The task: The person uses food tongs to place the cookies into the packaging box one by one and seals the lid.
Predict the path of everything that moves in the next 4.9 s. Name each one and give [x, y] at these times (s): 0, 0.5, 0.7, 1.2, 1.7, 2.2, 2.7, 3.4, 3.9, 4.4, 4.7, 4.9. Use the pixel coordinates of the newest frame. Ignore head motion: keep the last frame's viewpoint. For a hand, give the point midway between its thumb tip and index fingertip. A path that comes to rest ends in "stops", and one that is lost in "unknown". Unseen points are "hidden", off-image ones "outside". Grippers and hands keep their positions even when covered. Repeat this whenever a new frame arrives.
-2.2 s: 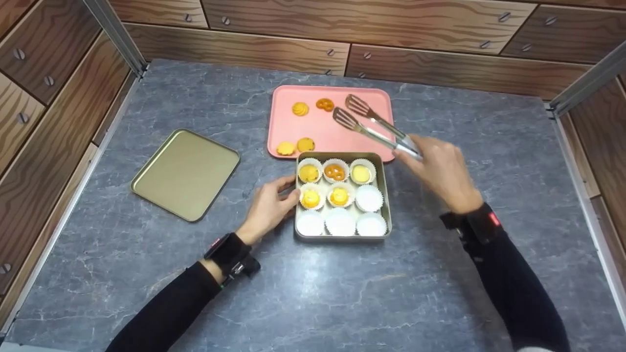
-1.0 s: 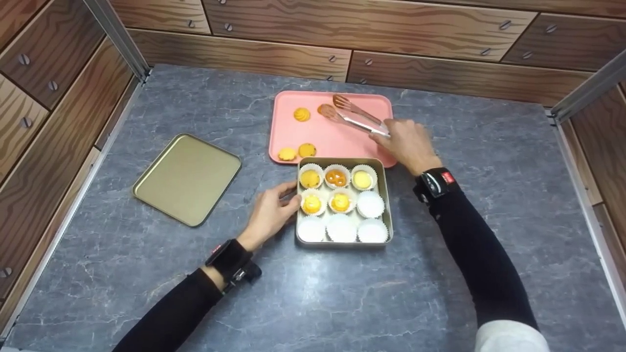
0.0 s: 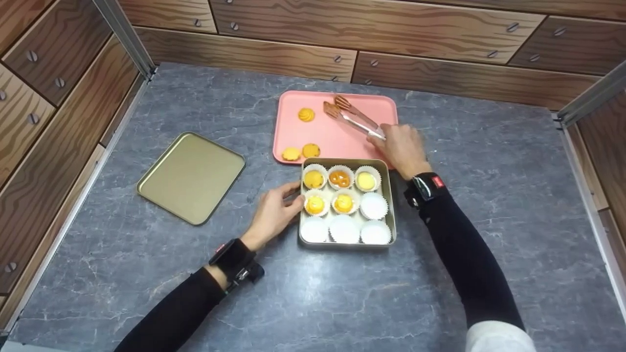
metal food tongs: [372, 126] [379, 127] [383, 129] [397, 149] [411, 172] [426, 191] [437, 212] [432, 219] [429, 217] [415, 191] [402, 171] [392, 160]
brown pretzel-shaped cookie: [334, 110] [342, 107] [347, 109] [356, 126] [364, 146] [373, 166] [379, 191] [376, 205] [371, 209] stops
right hand: [382, 145] [392, 149] [399, 153] [412, 171] [426, 188] [446, 208] [456, 225] [448, 229] [445, 226] [436, 207] [418, 183] [406, 173]

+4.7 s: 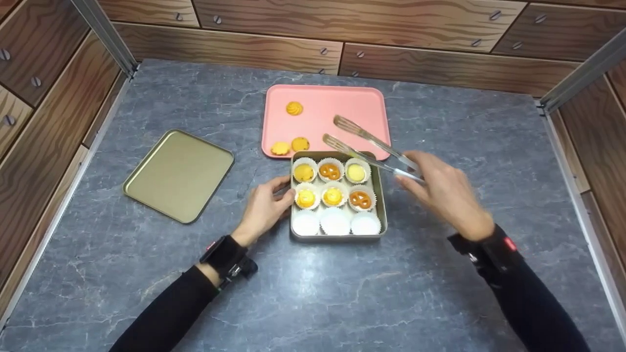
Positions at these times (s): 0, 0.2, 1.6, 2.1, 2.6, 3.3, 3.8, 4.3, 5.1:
metal food tongs: [391, 161] [381, 151] [336, 117] [336, 117] [345, 121] [367, 130] [377, 144] [389, 165] [385, 194]
golden swirl cookie: [294, 109] [294, 109] [294, 109] [296, 106] [304, 108] [321, 113] [328, 125] [331, 145] [320, 181]
right hand: [407, 172] [395, 163] [353, 136] [352, 136] [360, 140] [383, 152] [392, 161] [406, 181] [405, 209]

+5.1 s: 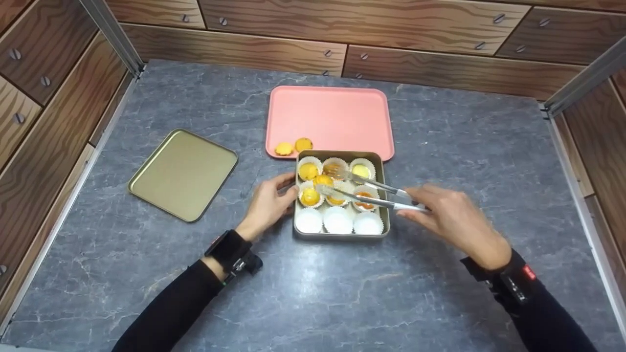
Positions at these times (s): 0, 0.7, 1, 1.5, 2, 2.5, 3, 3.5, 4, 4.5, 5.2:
metal food tongs: [387, 196] [379, 217] [376, 218] [376, 219] [375, 187] [356, 148] [339, 147] [332, 143] [330, 140] [330, 139] [349, 145]
golden swirl cookie: [323, 182] [309, 215] [307, 219] stops
yellow flower-shaped cookie: [284, 149] [284, 149] [284, 149] [284, 149] [284, 149] [284, 149] [284, 149] [284, 149] [284, 143] [284, 139] [294, 137]
right hand: [407, 211] [394, 227] [390, 227] [391, 227] [393, 201] [372, 162] [352, 160] [344, 157] [344, 150] [345, 150] [364, 162]

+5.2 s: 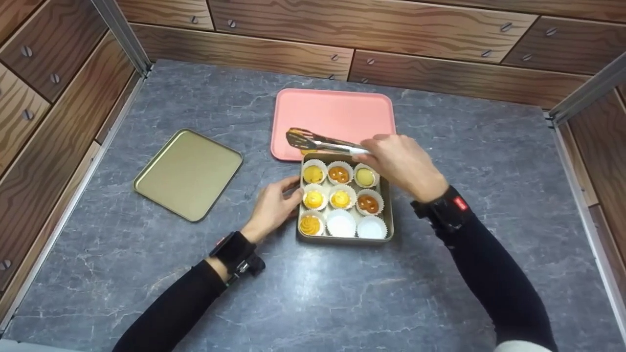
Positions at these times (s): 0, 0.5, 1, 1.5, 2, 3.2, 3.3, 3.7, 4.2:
metal food tongs: [354, 149] [381, 165] [402, 196] [410, 221] [403, 227] [394, 171] [389, 160] [376, 147] [361, 144]
yellow flower-shaped cookie: [299, 140] [324, 147] [343, 184] [347, 213] [343, 223] [338, 228] stops
right hand: [369, 166] [397, 183] [421, 213] [430, 236] [429, 245] [408, 187] [406, 176] [391, 161] [377, 162]

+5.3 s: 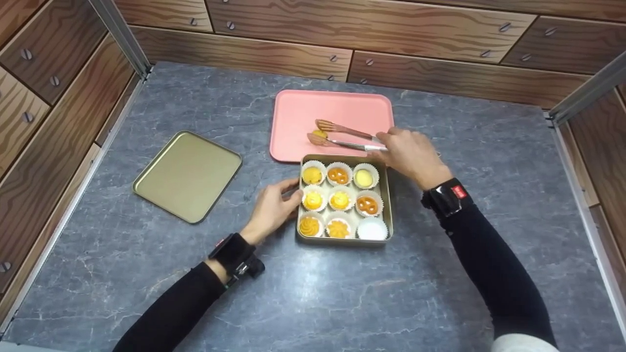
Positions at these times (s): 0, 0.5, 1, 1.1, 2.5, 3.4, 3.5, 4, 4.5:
metal food tongs: [367, 142] [368, 140] [370, 141] [369, 141] [381, 143] [418, 189] [424, 197] [437, 209] [447, 226]
round flat golden cookie: [320, 135] [323, 131] [325, 131] [325, 131] [330, 129] [356, 168] [361, 174] [366, 193] [373, 217]
right hand: [381, 158] [383, 159] [385, 160] [385, 160] [396, 162] [436, 204] [441, 210] [454, 223] [466, 237]

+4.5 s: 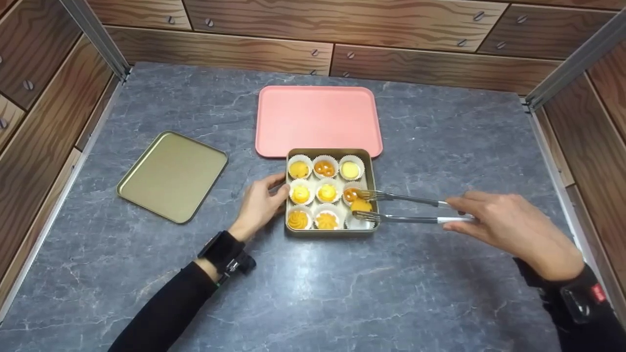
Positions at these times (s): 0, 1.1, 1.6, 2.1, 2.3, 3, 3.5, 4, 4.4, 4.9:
metal food tongs: [431, 211] [417, 207] [423, 199] [446, 177] [455, 170] [446, 175] stops
round flat golden cookie: [361, 207] [357, 217] [358, 222] stops
left hand: [298, 185] [299, 185] [298, 185] [298, 185] [298, 185] [299, 185] [298, 185] [274, 174] [187, 145] [160, 167]
right hand: [449, 220] [436, 219] [439, 209] [459, 190] [466, 186] [456, 194] [450, 197] [438, 184] [417, 184] [408, 188]

